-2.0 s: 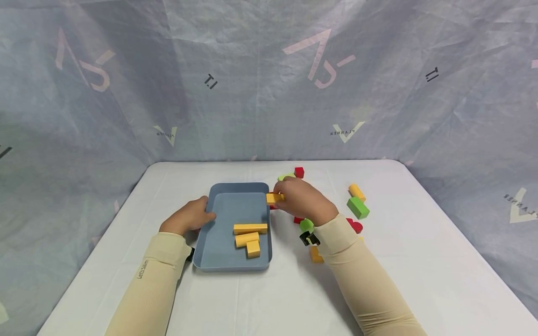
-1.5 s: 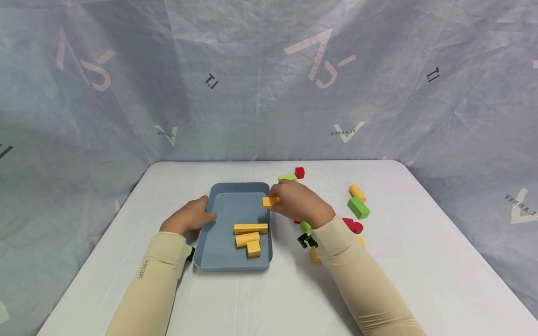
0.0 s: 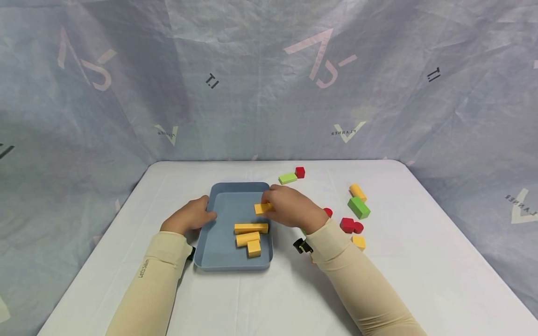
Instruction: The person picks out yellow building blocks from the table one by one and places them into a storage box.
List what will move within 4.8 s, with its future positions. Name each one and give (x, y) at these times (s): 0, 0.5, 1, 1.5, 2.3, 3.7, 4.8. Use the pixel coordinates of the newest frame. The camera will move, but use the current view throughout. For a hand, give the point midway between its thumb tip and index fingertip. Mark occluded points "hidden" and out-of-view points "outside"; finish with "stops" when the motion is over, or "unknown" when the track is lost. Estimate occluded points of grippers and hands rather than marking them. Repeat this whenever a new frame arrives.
flat yellow rectangular block: (263, 208) (261, 210) (259, 212) (257, 215) (253, 220) hidden (252, 231)
right hand: (264, 214) (262, 215) (260, 218) (258, 220) (254, 225) unknown

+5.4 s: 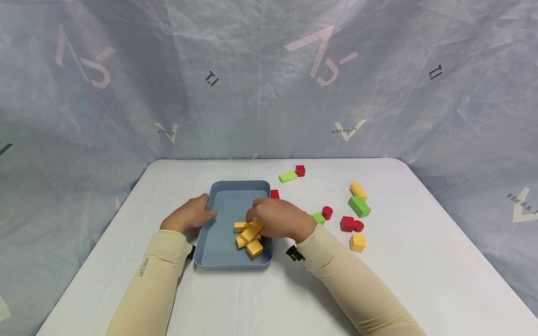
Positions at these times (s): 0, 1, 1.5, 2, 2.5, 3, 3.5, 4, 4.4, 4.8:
right hand: (255, 230) (272, 209) (283, 200) (291, 194) (299, 189) (308, 185) (317, 182) (326, 178) (332, 177) (338, 176)

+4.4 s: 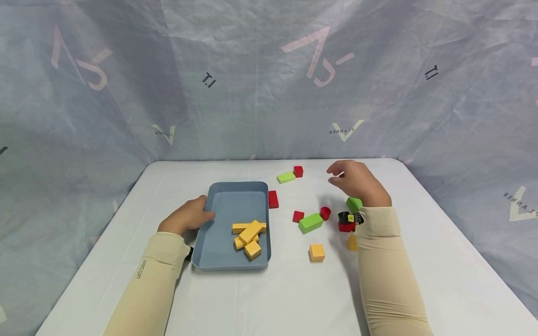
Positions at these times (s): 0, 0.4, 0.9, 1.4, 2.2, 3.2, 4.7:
right hand: (329, 178) (336, 177) (345, 177) (349, 178) (349, 183) (347, 187) (351, 191)

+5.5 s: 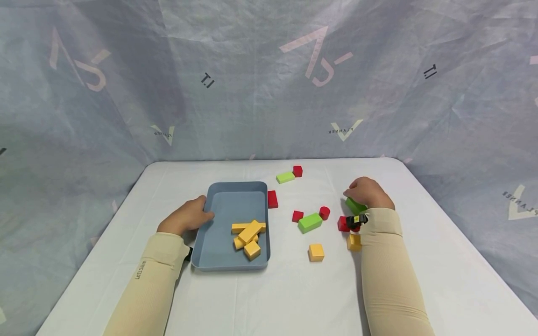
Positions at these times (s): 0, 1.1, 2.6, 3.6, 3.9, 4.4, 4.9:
yellow cylinder block: hidden hidden (357, 174) (349, 169) (346, 169) (341, 168) (337, 168)
right hand: (350, 194) (351, 192) (352, 178) (350, 170) (346, 169) (339, 170) (335, 170)

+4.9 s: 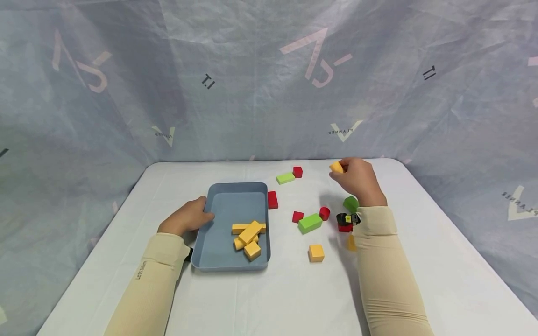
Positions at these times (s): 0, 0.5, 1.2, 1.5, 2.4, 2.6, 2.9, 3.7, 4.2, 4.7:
yellow cylinder block: (337, 169) (329, 169) (325, 169) (323, 171) (318, 173) (316, 174) (315, 174) (307, 177) (303, 177) (301, 179)
right hand: (335, 171) (327, 172) (322, 173) (320, 174) (316, 178) (315, 178) (313, 178) (305, 180) (301, 181) (298, 183)

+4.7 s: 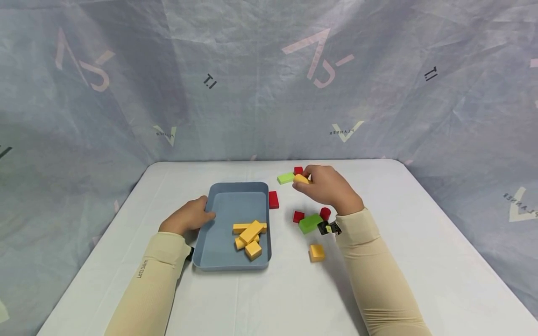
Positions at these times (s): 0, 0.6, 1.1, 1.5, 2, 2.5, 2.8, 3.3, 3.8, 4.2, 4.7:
yellow cylinder block: (302, 180) (298, 183) (292, 186) (286, 188) (283, 189) (283, 192) (281, 194) (275, 198) (274, 199) (274, 201) (273, 203)
right hand: (299, 183) (295, 187) (290, 189) (286, 192) (283, 194) (281, 194) (278, 198) (269, 203) (267, 203) (267, 205) (270, 207)

